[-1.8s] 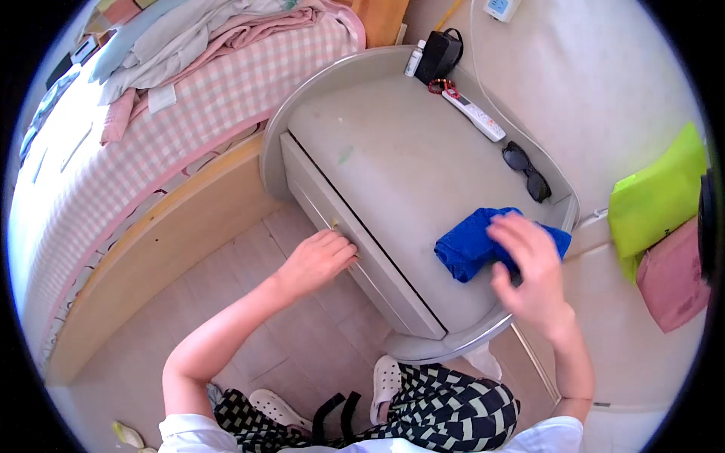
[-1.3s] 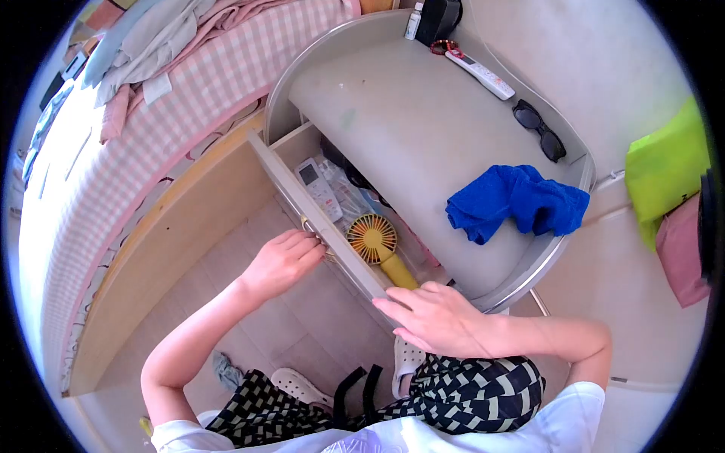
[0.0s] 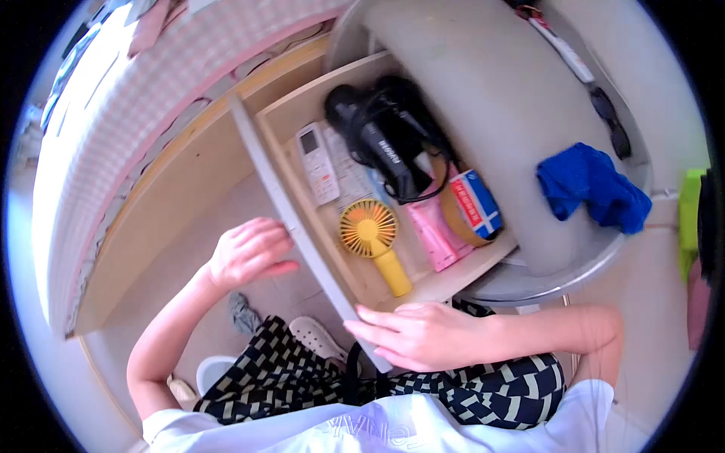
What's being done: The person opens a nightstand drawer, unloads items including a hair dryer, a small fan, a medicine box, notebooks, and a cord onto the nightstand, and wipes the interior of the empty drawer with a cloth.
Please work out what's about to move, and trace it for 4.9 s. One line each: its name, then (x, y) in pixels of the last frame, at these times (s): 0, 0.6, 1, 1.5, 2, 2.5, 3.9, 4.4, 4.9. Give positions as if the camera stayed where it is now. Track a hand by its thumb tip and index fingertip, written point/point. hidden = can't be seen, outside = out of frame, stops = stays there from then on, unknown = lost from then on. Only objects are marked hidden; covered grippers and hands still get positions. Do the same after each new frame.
black hair dryer with cord: (383, 134) (383, 134) (383, 134) (384, 135) (390, 129) (387, 127) hidden (528, 11) (525, 31)
left hand: (293, 258)/(289, 243) (320, 166)/(323, 155) (324, 170)/(329, 148) (315, 142)/(341, 90) (323, 134)/(370, 91) (326, 140)/(363, 98) unknown
right hand: (386, 351)/(352, 323) (374, 341)/(352, 305) (382, 335)/(365, 314) (400, 206)/(422, 161) (383, 188)/(425, 122) (393, 184)/(419, 147) unknown

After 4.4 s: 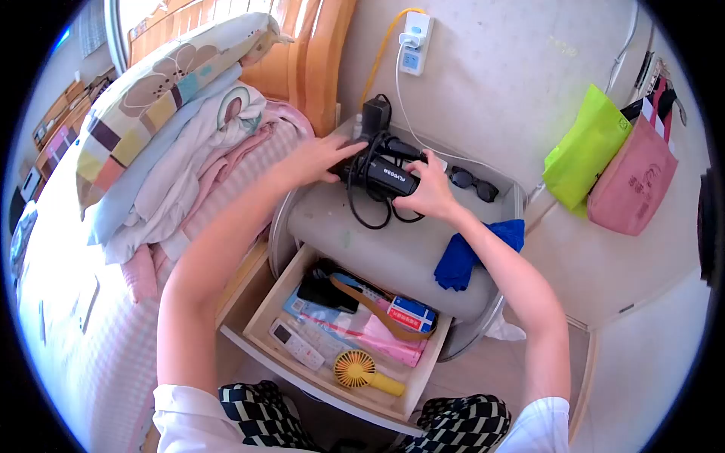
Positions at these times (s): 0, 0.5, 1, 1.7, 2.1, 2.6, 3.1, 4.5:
tan and black strap: (377, 310) (377, 310) (377, 310) (377, 310) (377, 310) (342, 303) (374, 322) (377, 314)
left hand: (333, 179)/(366, 141) (336, 181)/(361, 144) (329, 181)/(359, 143) (333, 178)/(346, 139) (321, 183)/(333, 148) (353, 277)/(359, 273) (343, 307)/(356, 296) (308, 303)/(328, 285)
right hand: (398, 202)/(408, 172) (389, 204)/(399, 178) (384, 200)/(403, 172) (383, 200)/(416, 175) (377, 251)/(391, 226) (371, 302)/(368, 290) (413, 345)/(419, 331) (345, 317)/(347, 313)

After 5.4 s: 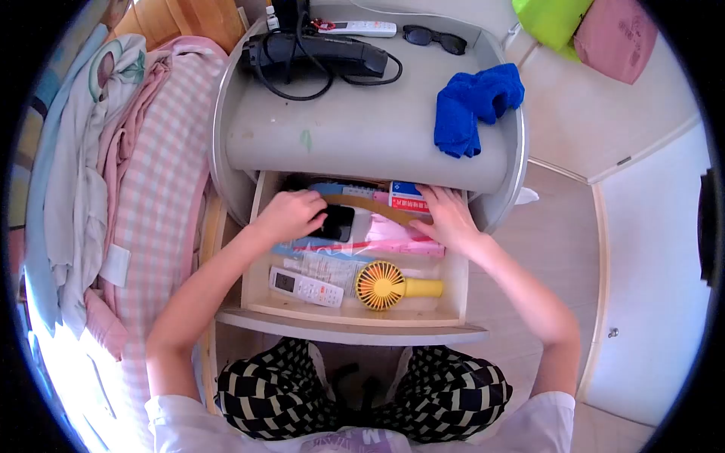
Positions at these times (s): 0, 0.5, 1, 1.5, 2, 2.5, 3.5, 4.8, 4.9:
red, white and blue medicine box: (410, 198) (409, 202) (398, 219) (372, 117) (368, 96) (376, 101) stops
tan and black strap: (372, 205) (372, 205) (372, 205) (372, 205) (372, 205) (385, 219) (381, 220) (378, 35) (378, 38)
black smartphone: (328, 223) (293, 266) stops
left hand: (321, 216)/(315, 209) (392, 213)/(402, 180) (370, 237)/(385, 201) (349, 134)/(351, 103) (339, 129)/(345, 102) (353, 223)/(361, 202) (305, 211)/(304, 203) (296, 26)/(298, 16) (296, 21)/(301, 7)
right hand: (416, 218)/(421, 182) (420, 226)/(422, 189) (410, 243)/(413, 204) (389, 135)/(388, 106) (394, 115)/(394, 92) (420, 229)/(421, 209) (460, 251)/(460, 230) (455, 64)/(454, 57) (453, 66)/(451, 57)

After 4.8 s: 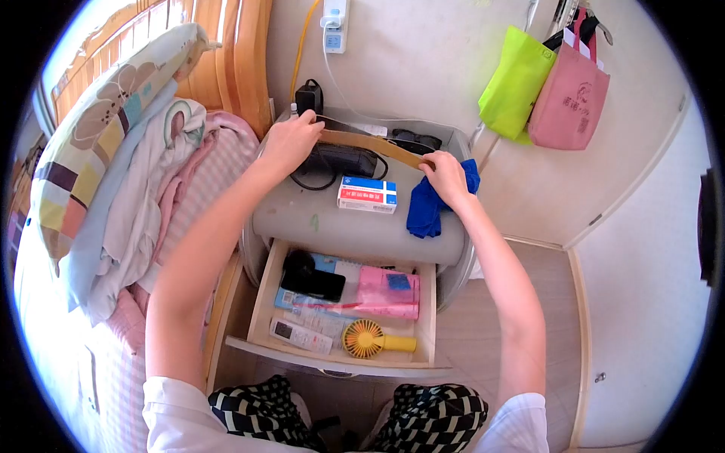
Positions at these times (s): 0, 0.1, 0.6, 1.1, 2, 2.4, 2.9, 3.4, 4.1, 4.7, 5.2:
red, white and blue medicine box: (367, 195) (367, 195) (368, 196) (344, 250) (354, 283) (350, 289) (351, 298) (352, 294) stops
small blue packet: (398, 282) (398, 282) (398, 282) (398, 282) (398, 282) (398, 282) (398, 282) (399, 279) (414, 267) (375, 271) (356, 273)
left hand: (318, 136)/(319, 127) (318, 133)/(322, 122) (327, 215)/(325, 201) (353, 277)/(342, 233) (357, 302)/(355, 262) (344, 303)/(350, 267) (346, 312)/(356, 278) (341, 307)/(348, 289) (343, 305)/(356, 280) (339, 301)/(352, 264) (344, 304)/(359, 268)
right hand: (424, 167)/(424, 160) (422, 168)/(422, 161) (377, 216)/(388, 181) (363, 280)/(371, 241) (360, 281)/(365, 277) (373, 283)/(366, 285) (372, 292)/(363, 298) (403, 289)/(395, 271) (392, 288)/(393, 281) (376, 282)/(377, 280) (363, 288)/(363, 284)

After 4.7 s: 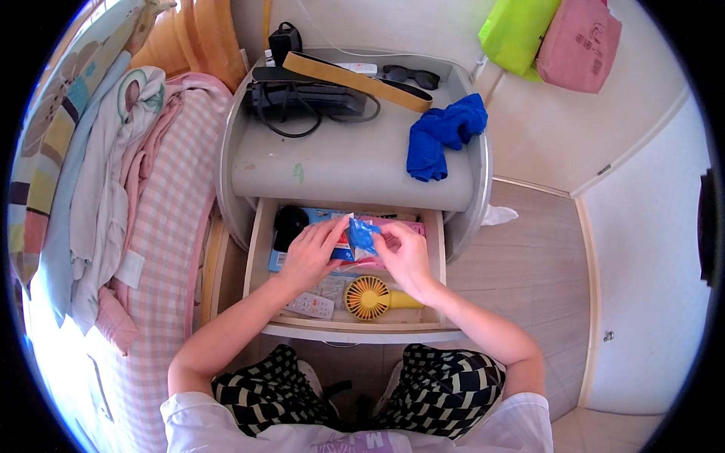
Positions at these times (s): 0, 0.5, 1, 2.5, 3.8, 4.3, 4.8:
red, white and blue medicine box: (344, 241) (344, 245) (340, 237) (358, 150) stops
black smartphone: (284, 241) (284, 241) (284, 241) (284, 241) (312, 242) (320, 248) (341, 244)
round black case: (291, 221) (291, 221) (291, 221) hidden (299, 223) (306, 230) (309, 232)
left hand: (336, 261)/(345, 218) (341, 264)/(353, 222) (344, 258)/(337, 213) (334, 164)/(341, 140) (302, 240)/(293, 209) (308, 243)/(302, 212) (305, 256)/(309, 208)
right hand: (375, 237)/(376, 234) (360, 245)/(360, 240) (365, 241)/(370, 218) (376, 169)/(382, 147) (321, 262)/(323, 224) (334, 269)/(333, 235) (358, 270)/(358, 229)

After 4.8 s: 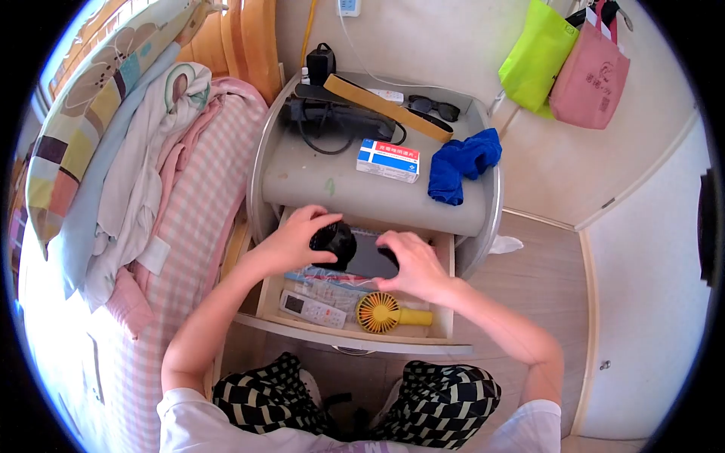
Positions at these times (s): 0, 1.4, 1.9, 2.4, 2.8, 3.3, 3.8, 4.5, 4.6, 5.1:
black smartphone: (365, 256) (401, 155) stops
round black case: (333, 243) (366, 144) stops
white remote with screen: (313, 309) (313, 309) (313, 309) (324, 310) (321, 314) (321, 313) (319, 243) (286, 171) (283, 171) (271, 153)
small yellow handheld fan: (387, 314) (387, 314) (387, 314) (388, 312) (388, 315) (388, 298) (406, 245) (356, 119) (347, 103) (301, 73)
left hand: (331, 263)/(338, 221) (332, 207)/(334, 194) (330, 268)/(334, 243) (323, 318)/(331, 301) (311, 321)/(327, 305) (316, 324)/(335, 306) (321, 263)/(340, 237) (291, 203)/(304, 192) (288, 208)/(306, 191) (292, 194)/(305, 170)
right hand: (379, 281)/(382, 243) (439, 204)/(439, 192) (408, 280)/(409, 256) (404, 326)/(403, 301) (404, 328)/(402, 302) (405, 316)/(405, 287) (421, 276)/(428, 248) (383, 151)/(389, 124) (372, 134)/(379, 110) (329, 85)/(329, 64)

